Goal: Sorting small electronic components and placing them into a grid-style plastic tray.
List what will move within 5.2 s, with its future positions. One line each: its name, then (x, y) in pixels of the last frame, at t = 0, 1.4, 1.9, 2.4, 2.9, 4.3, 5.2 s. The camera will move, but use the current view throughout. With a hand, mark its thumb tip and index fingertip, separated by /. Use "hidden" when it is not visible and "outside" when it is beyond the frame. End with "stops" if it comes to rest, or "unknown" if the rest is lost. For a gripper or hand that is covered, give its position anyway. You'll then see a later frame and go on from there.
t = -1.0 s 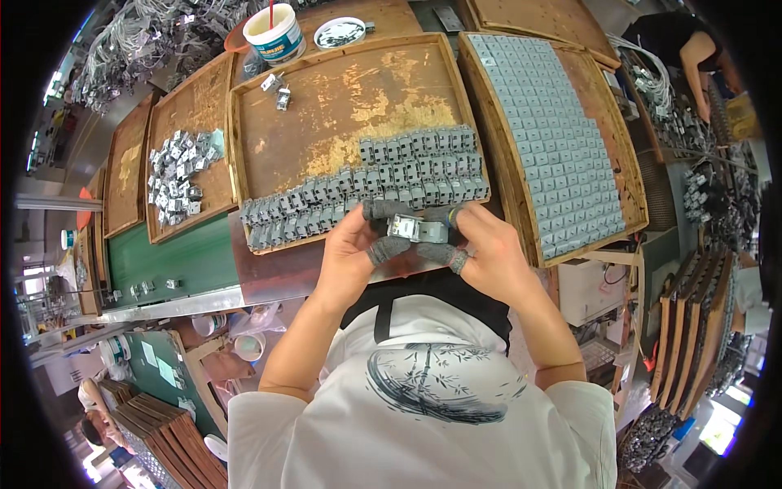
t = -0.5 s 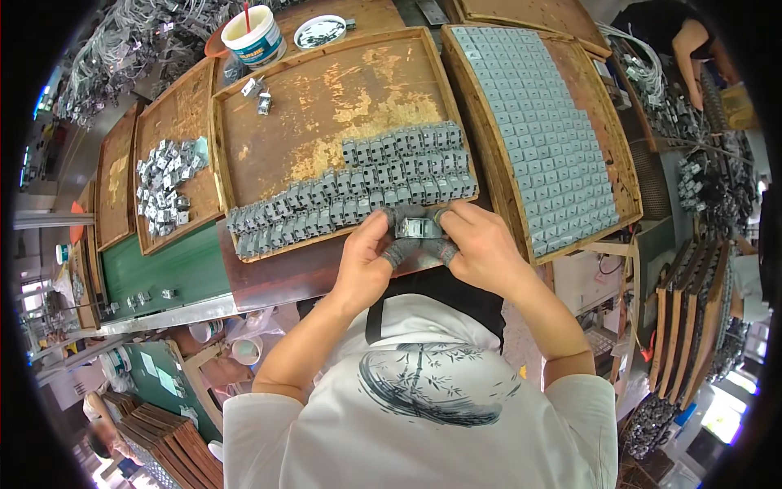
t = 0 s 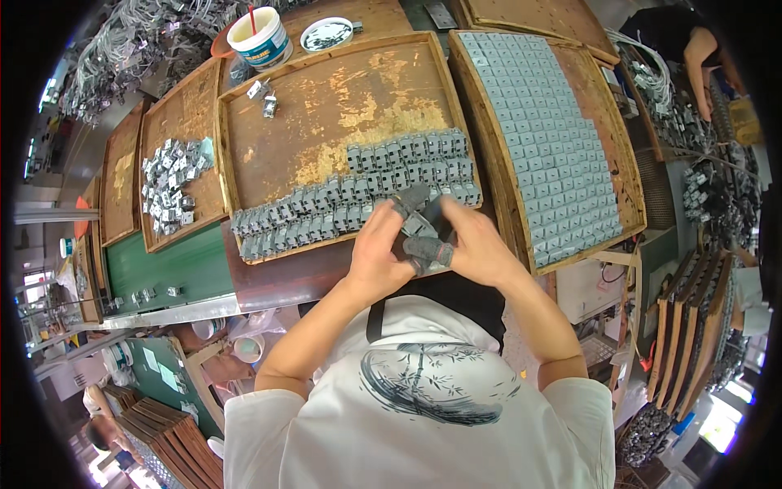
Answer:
small silver metal component: (414, 224) (343, 160) stops
gray plastic housing: (425, 229) (343, 163) stops
small silver metal component: (270, 106) (271, 104) (318, 162) (385, 219) (401, 236) (327, 147) (326, 163)
gray plastic housing: hidden (595, 127) (525, 158) (431, 213) (428, 232) (328, 154) (326, 166)
gray plastic housing: hidden hidden hidden hidden hidden (600, 142) (597, 126)
left hand: (424, 249)/(417, 196) (273, 119)/(259, 112) (340, 169)/(327, 152) (387, 228)/(392, 193) (399, 243)/(408, 211) (317, 163)/(334, 147) (210, 277)/(200, 276)
right hand: (421, 244)/(435, 222) (600, 125)/(597, 117) (523, 156)/(521, 141) (433, 228)/(447, 207) (438, 246)/(449, 226) (600, 136)/(605, 135) (611, 125)/(603, 115)

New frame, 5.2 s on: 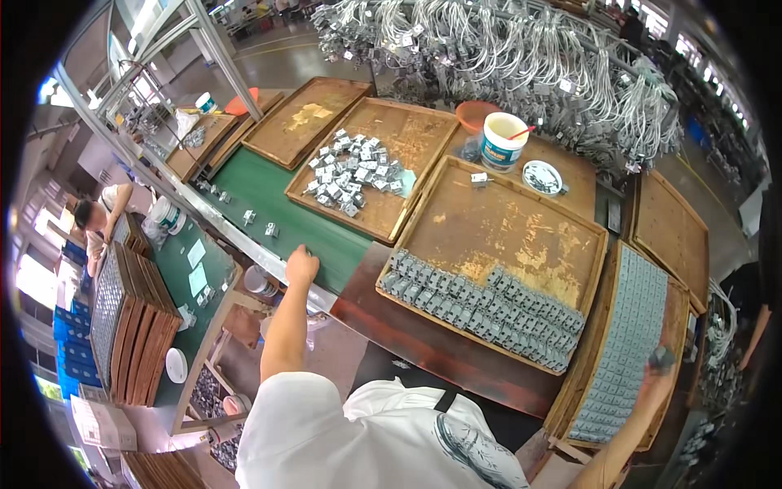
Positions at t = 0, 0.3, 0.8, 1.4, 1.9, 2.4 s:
small silver metal component: (304, 249) (402, 258) (545, 344) (557, 363) (554, 355) (530, 296)
gray plastic housing: (660, 359) (599, 365) (554, 358) (561, 370) (555, 361) (522, 303)
left hand: (314, 259)/(305, 251) (397, 268)/(407, 246) (522, 354)/(541, 329) (544, 366)/(558, 352) (531, 378)/(552, 348) (506, 310)/(522, 295)
right hand: (669, 362)/(668, 352) (596, 362)/(601, 352) (546, 368)/(562, 357) (559, 382)/(566, 373) (538, 371)/(548, 368) (588, 377)/(590, 373)

